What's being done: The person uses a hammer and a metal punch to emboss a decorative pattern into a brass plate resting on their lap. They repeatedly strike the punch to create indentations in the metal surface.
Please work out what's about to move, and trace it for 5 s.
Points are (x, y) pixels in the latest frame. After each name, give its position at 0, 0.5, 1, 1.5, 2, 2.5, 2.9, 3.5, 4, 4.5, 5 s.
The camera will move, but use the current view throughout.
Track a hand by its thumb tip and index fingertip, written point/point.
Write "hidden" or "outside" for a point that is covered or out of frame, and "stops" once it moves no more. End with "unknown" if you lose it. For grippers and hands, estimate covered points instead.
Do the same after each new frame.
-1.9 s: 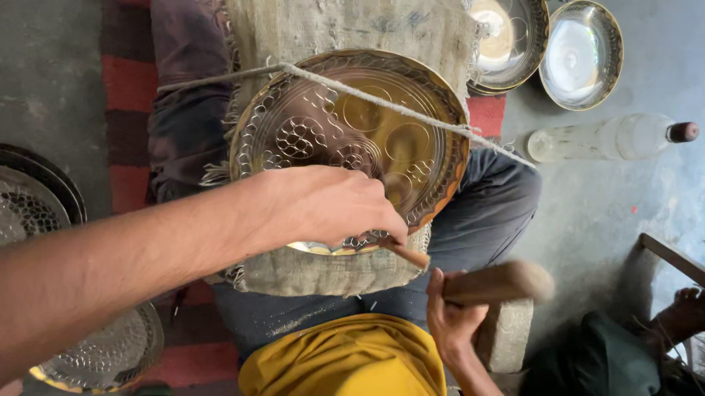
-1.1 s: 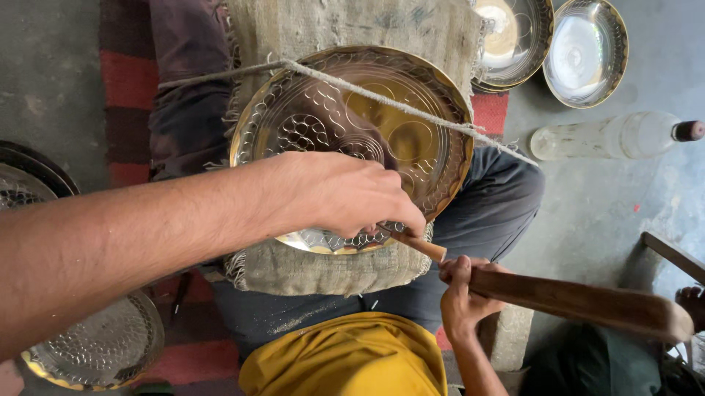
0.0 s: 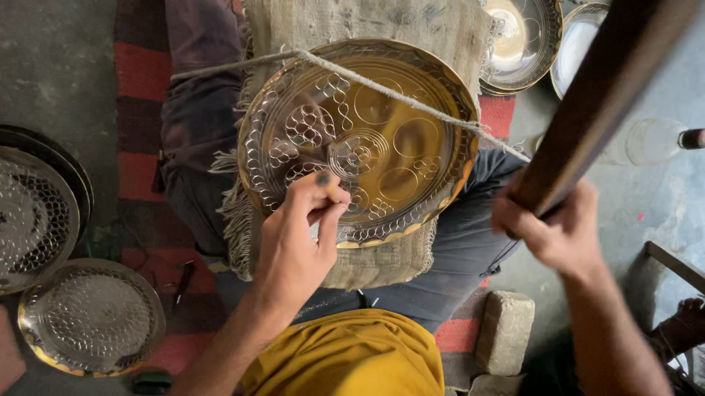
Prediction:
wooden-handled metal punch: (331, 188) (321, 193) (371, 184) (409, 225) (398, 263) (391, 271) (412, 210) (406, 212) (373, 187) (319, 197) (341, 193)
dark wooden mallet stick: (595, 110) (340, 117) (401, 153) (565, 218) (443, 283) (488, 342) (535, 282) (604, 202) (445, 169) (372, 115) (368, 153)
left hand: (342, 203)/(333, 174) (340, 205)/(325, 188) (362, 208)/(368, 169) (356, 230)/(408, 213) (361, 239)/(389, 249) (364, 247)/(382, 265) (373, 214)/(420, 208) (355, 208)/(411, 199) (361, 206)/(376, 179) (342, 206)/(323, 193) (352, 205)/(340, 190)
right hand: (503, 207)/(508, 201) (482, 152)/(488, 123) (500, 171)/(517, 146) (466, 245)/(475, 253) (421, 285)/(434, 281) (404, 294)/(406, 291) (457, 263)/(472, 260) (499, 223)/(502, 230) (496, 209)/(511, 181) (487, 122)/(502, 90) (475, 141)/(481, 113)

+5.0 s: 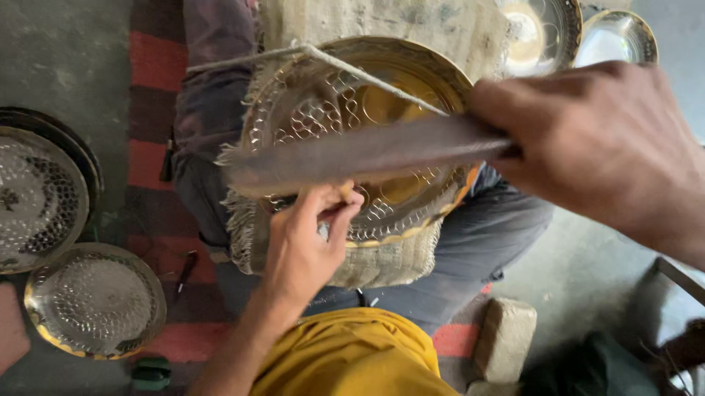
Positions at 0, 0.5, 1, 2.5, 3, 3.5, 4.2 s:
wooden-handled metal punch: (346, 190) (408, 204) (417, 231) (368, 177) (372, 176) (323, 201) (349, 190)
dark wooden mallet stick: (374, 152) (530, 158) (477, 242) (451, 99) (432, 149) (363, 144) (331, 140)
left hand: (357, 203)/(345, 187) (372, 212)/(403, 193) (364, 215)/(418, 218) (364, 199)/(366, 167) (364, 198)/(378, 174) (353, 204)/(328, 193) (362, 203)/(352, 190)
right hand: (484, 144)/(492, 117) (487, 217)/(512, 200) (460, 261)/(475, 264) (501, 169)/(511, 138) (495, 200)/(501, 162) (493, 155)/(493, 123) (493, 156)/(492, 118)

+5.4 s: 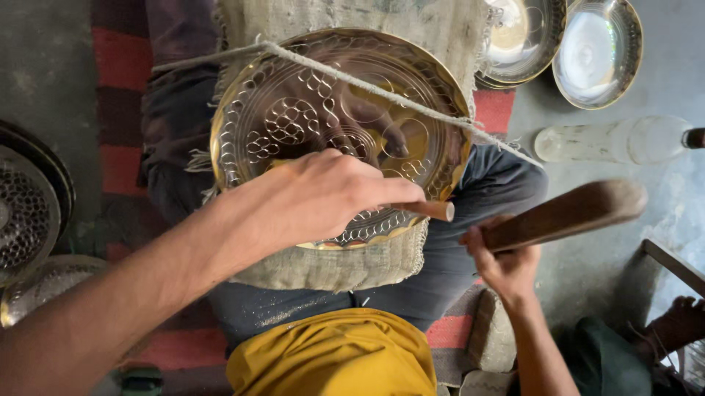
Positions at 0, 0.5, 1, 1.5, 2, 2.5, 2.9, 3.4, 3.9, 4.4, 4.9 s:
wooden-handled metal punch: (419, 207) (410, 200) (344, 180) (304, 201) (305, 195) (347, 189) (379, 188) (421, 196) (425, 226) (388, 178) (321, 189)
dark wooden mallet stick: (556, 218) (537, 185) (372, 136) (322, 142) (245, 154) (368, 153) (418, 156) (528, 230) (478, 236) (517, 119) (330, 154)
left hand: (357, 191)/(422, 191) (362, 191)/(412, 186) (346, 196)/(343, 175) (340, 199)/(313, 192) (342, 195)/(313, 188) (358, 194)/(354, 176) (373, 197)/(387, 174) (370, 188)/(425, 180) (385, 196)/(417, 211) (368, 190)/(388, 165) (339, 192)/(319, 185)
right hand: (476, 227)/(478, 234) (484, 213)/(501, 205) (487, 139)/(493, 108) (459, 125)/(439, 78) (439, 129)/(422, 88) (491, 130)/(495, 107) (504, 176)/(515, 152) (462, 218)/(473, 221) (462, 221)/(471, 238) (512, 159)/(536, 138) (464, 141)/(448, 102)

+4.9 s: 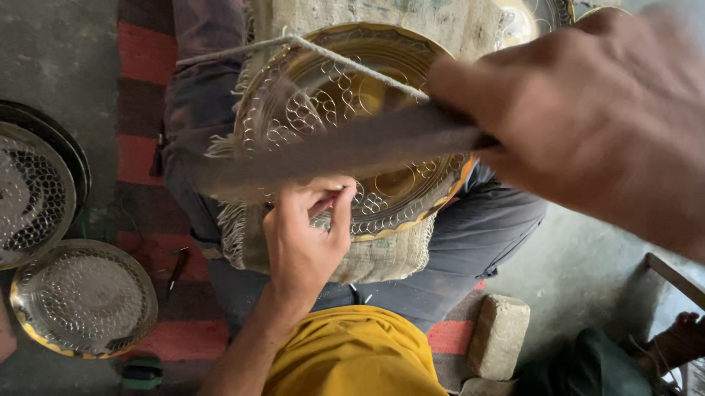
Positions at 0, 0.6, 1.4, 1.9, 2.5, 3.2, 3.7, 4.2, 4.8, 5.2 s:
wooden-handled metal punch: (331, 185) (423, 180) (397, 168) (399, 175) (374, 166) (180, 42) hidden hidden (196, 79) (397, 142)
dark wooden mallet stick: (342, 148) (604, 142) (587, 100) (477, 161) (517, 109) (535, 110) (599, 66) (241, 92) (596, 119) (604, 197)
partly embossed brass plate: (356, 132) (356, 132) (356, 132) (356, 132) (356, 132) (370, 138) (378, 145) (373, 136) (376, 141) (366, 134)
left hand: (348, 188)/(329, 180) (378, 183)/(428, 162) (378, 185)/(393, 152) (381, 189)/(410, 156) (364, 186)/(372, 153) (259, 51)/(174, 10) outside outside (270, 70)/(197, 33) (385, 171)/(403, 118)
right hand: (473, 141)/(459, 103) (484, 206)/(499, 192) (516, 187)/(545, 172) (499, 201)/(525, 186) (526, 160)/(556, 157) (453, 191)/(468, 186) (507, 159)/(522, 154) (261, 236)/(276, 205) (464, 187)/(477, 193) (491, 203)/(504, 210)

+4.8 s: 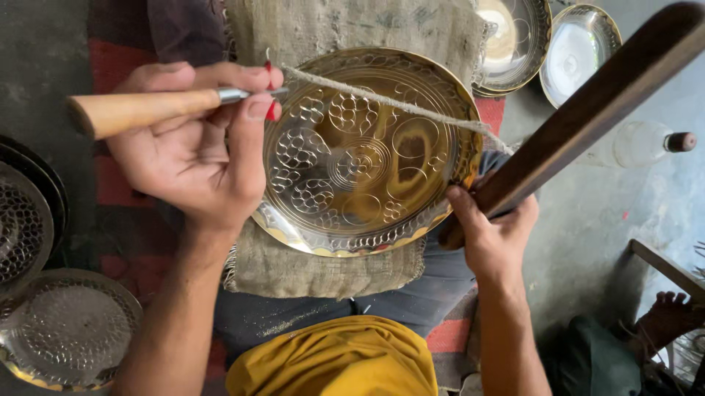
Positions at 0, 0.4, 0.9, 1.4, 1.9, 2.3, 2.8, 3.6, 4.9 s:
wooden-handled metal punch: (176, 105) (386, 153) (409, 181) (404, 178) (402, 177) (398, 178) (415, 188) (418, 215) (404, 208)
dark wooden mallet stick: (578, 119) (589, 191) (587, 141) (490, 157) (594, 106) (513, 152) (564, 183) (576, 192) (477, 204)
left hand: (253, 89)/(175, 58) (376, 183)/(392, 130) (375, 191)/(415, 164) (368, 191)/(404, 166) (367, 196)/(398, 164) (363, 193)/(395, 162) (393, 207)/(421, 172) (364, 200)/(420, 198) (371, 202)/(406, 197)
right hand: (454, 190)/(467, 195) (481, 202)/(493, 208) (510, 196)/(517, 193) (501, 177)/(513, 167) (501, 172)/(530, 158) (491, 194)/(515, 184) (483, 223)/(500, 227) (484, 224)/(500, 231) (491, 217)/(517, 205)

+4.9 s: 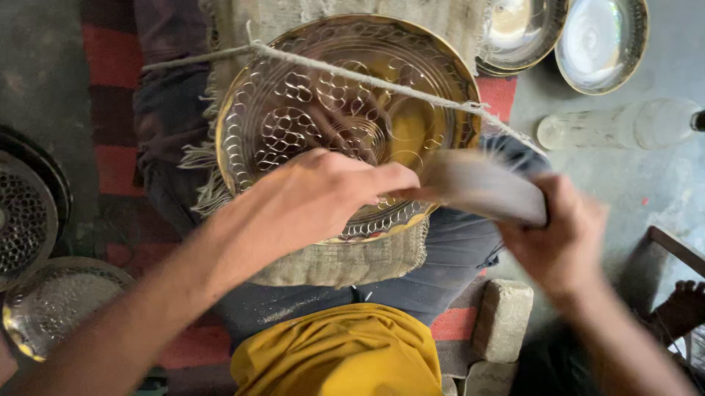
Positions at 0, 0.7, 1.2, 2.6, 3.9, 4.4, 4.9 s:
wooden-handled metal punch: (407, 194) (439, 223) (437, 230) (340, 170) (428, 192) (429, 232) (432, 216)
dark wooden mallet stick: (485, 189) (545, 254) (578, 283) (535, 65) (592, 151) (489, 257) (531, 267)
left hand: (372, 188)/(408, 182) (387, 201)/(432, 214) (394, 199)/(431, 219) (357, 185)/(342, 163) (381, 185)/(432, 177) (397, 204)/(419, 220) (377, 203)/(433, 207)
right hand: (499, 203)/(527, 190) (460, 243)/(477, 243) (475, 239)/(488, 242) (495, 155)/(525, 132) (503, 200)/(511, 214) (455, 246)/(456, 260) (459, 247)/(467, 253)

